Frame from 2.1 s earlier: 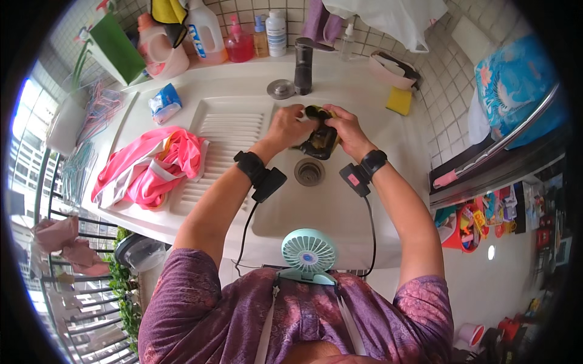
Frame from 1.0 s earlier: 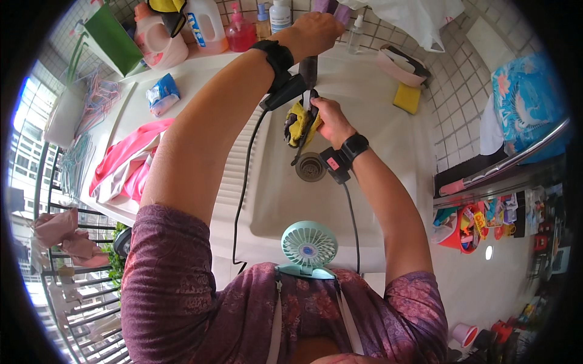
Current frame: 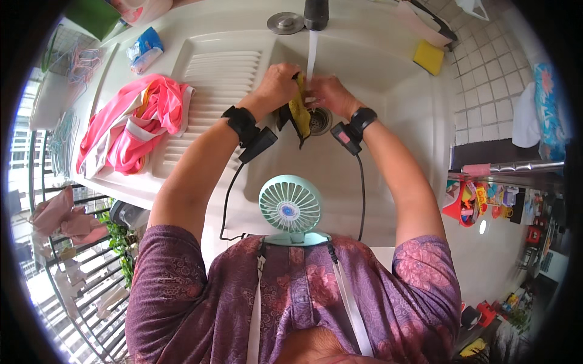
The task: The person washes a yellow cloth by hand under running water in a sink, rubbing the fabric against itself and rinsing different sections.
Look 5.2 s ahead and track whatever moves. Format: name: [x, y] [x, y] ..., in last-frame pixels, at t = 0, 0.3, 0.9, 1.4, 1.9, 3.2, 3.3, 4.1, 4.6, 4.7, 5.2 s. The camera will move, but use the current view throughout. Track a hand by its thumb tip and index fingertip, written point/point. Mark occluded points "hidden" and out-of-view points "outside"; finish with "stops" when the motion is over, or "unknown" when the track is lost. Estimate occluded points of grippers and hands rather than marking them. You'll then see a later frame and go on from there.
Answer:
yellow and dark grey cloth: [296, 107] [290, 107] [292, 109] [318, 99] [308, 107] [311, 101] [313, 102] [316, 96] [321, 73] [324, 75] [300, 90]
round metal drain strainer: [317, 121] [315, 119] [311, 102] [357, 104] [367, 120] [367, 120] [367, 120] [367, 120] [367, 120] [367, 120] hidden
left hand: [291, 82]/[300, 74] [282, 88]/[290, 80] [299, 81]/[292, 77] [319, 81]/[316, 83] [309, 88]/[313, 86] [315, 76]/[307, 72] [320, 70]/[313, 70] [321, 53]/[319, 53] [319, 78]/[315, 70] [314, 70]/[315, 62] [307, 53]/[307, 53]
right hand: [309, 77]/[306, 86] [326, 137]/[324, 137] [319, 97]/[318, 100] [356, 110]/[352, 100] [316, 89]/[316, 73] [316, 65]/[311, 66] [326, 58]/[318, 57] [323, 68]/[321, 69] [335, 32]/[327, 37] [344, 35]/[333, 36] [304, 64]/[295, 54]

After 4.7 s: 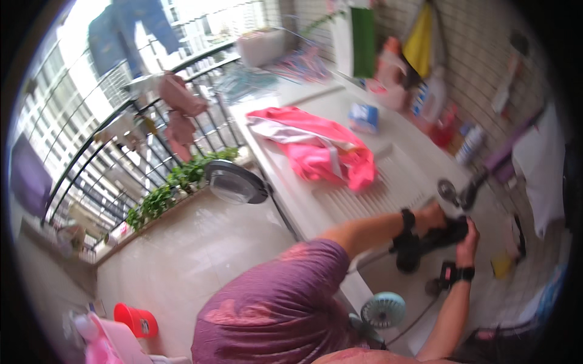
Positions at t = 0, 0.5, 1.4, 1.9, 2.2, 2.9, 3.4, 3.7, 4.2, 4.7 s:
yellow and dark grey cloth: [443, 236] [428, 234] [422, 243] [432, 233] [436, 236] [427, 230] [435, 232] [443, 231] [437, 234] [432, 234]
left hand: [440, 229]/[444, 224] [447, 216]/[447, 216] [440, 218]/[437, 218] [447, 212]/[444, 214] [450, 219]/[447, 221] [431, 220]/[436, 217] [445, 218]/[442, 219] [436, 221]/[432, 222] [443, 211]/[441, 222] [430, 212]/[441, 212]
right hand: [470, 219]/[464, 216] [442, 221]/[442, 211] [446, 217]/[448, 215] [447, 222]/[450, 213] [453, 218]/[452, 215] [445, 224]/[445, 224] [447, 221]/[446, 218] [462, 218]/[459, 218] [447, 226]/[447, 231] [452, 221]/[447, 221]

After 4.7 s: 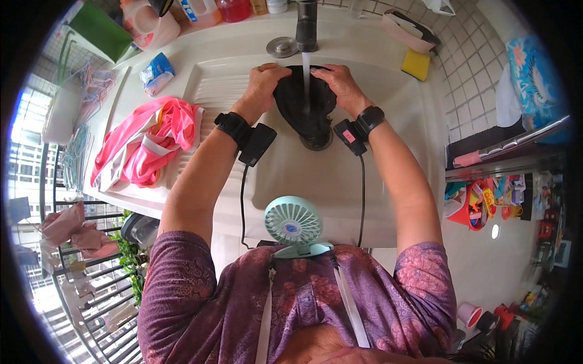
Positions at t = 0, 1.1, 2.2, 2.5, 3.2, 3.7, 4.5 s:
yellow and dark grey cloth: [305, 102] [307, 98] [305, 105] [292, 106] [303, 110] [295, 92] [305, 115]
left hand: [282, 85]/[294, 74] [303, 88]/[303, 85] [309, 97]/[306, 88] [298, 87]/[299, 82] [290, 75]/[292, 76] [301, 70]/[311, 75] [296, 97]/[297, 98]
right hand: [315, 71]/[311, 75] [307, 73]/[301, 69] [303, 83]/[302, 85] [309, 101]/[307, 98] [320, 103]/[319, 99] [304, 106]/[294, 91] [317, 86]/[312, 83]

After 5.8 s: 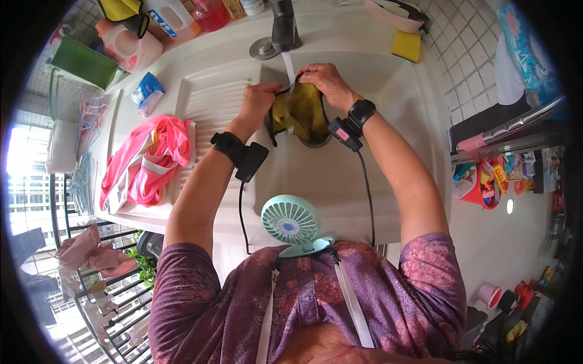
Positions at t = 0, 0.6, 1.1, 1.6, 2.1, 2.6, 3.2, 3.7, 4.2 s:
yellow and dark grey cloth: [299, 113] [295, 117] [284, 92] [281, 93] [293, 89] [280, 93] [292, 103] [297, 106] [288, 108]
left hand: [274, 95]/[282, 92] [293, 101]/[300, 94] [276, 65]/[291, 69] [271, 64]/[286, 67] [266, 66]/[284, 67] [265, 68]/[286, 68] [277, 61]/[292, 70] [290, 101]/[287, 97] [277, 78]/[282, 80]
right hand: [301, 79]/[298, 78] [296, 97]/[289, 92] [297, 96]/[293, 79] [302, 103]/[296, 95] [302, 82]/[305, 88] [297, 93]/[297, 83] [300, 88]/[294, 89] [300, 81]/[293, 77] [304, 101]/[308, 103]

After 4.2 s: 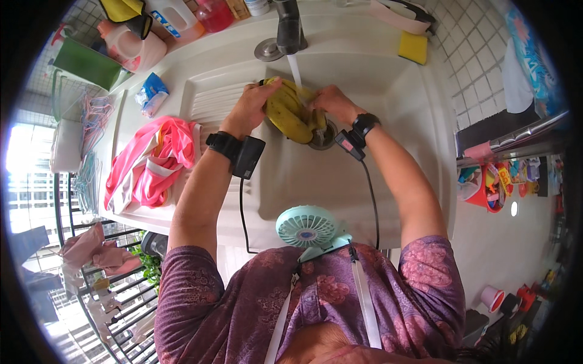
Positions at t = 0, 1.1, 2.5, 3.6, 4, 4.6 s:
yellow and dark grey cloth: [291, 111] [284, 98] [281, 87] [297, 113] [297, 120] [293, 123]
left hand: [280, 81]/[285, 83] [271, 77]/[288, 79] [271, 80]/[287, 81] [287, 111]/[280, 107] [292, 102]/[298, 99] [288, 102]/[292, 103]
right hand: [308, 104]/[312, 105] [293, 102]/[300, 104] [286, 99]/[291, 98] [315, 84]/[314, 88] [301, 96]/[305, 98] [311, 88]/[312, 94]

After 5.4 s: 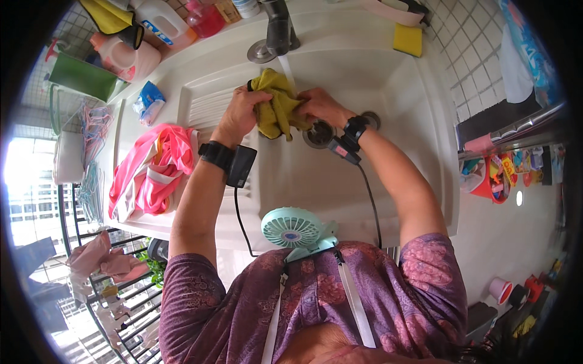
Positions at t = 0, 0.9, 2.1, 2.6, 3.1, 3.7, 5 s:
yellow and dark grey cloth: [278, 104] [292, 106] [290, 112] [290, 112] [297, 114] [285, 107] [289, 105]
left hand: [266, 102]/[273, 96] [291, 104]/[290, 104] [268, 81]/[286, 83] [290, 112]/[291, 108] [288, 100]/[290, 95] [266, 89]/[275, 85] [282, 97]/[283, 87]
right hand: [300, 113]/[297, 106] [310, 71]/[306, 72] [308, 93]/[302, 91] [311, 89]/[306, 86] [313, 101]/[312, 97] [307, 108]/[306, 111] [327, 116]/[323, 110]

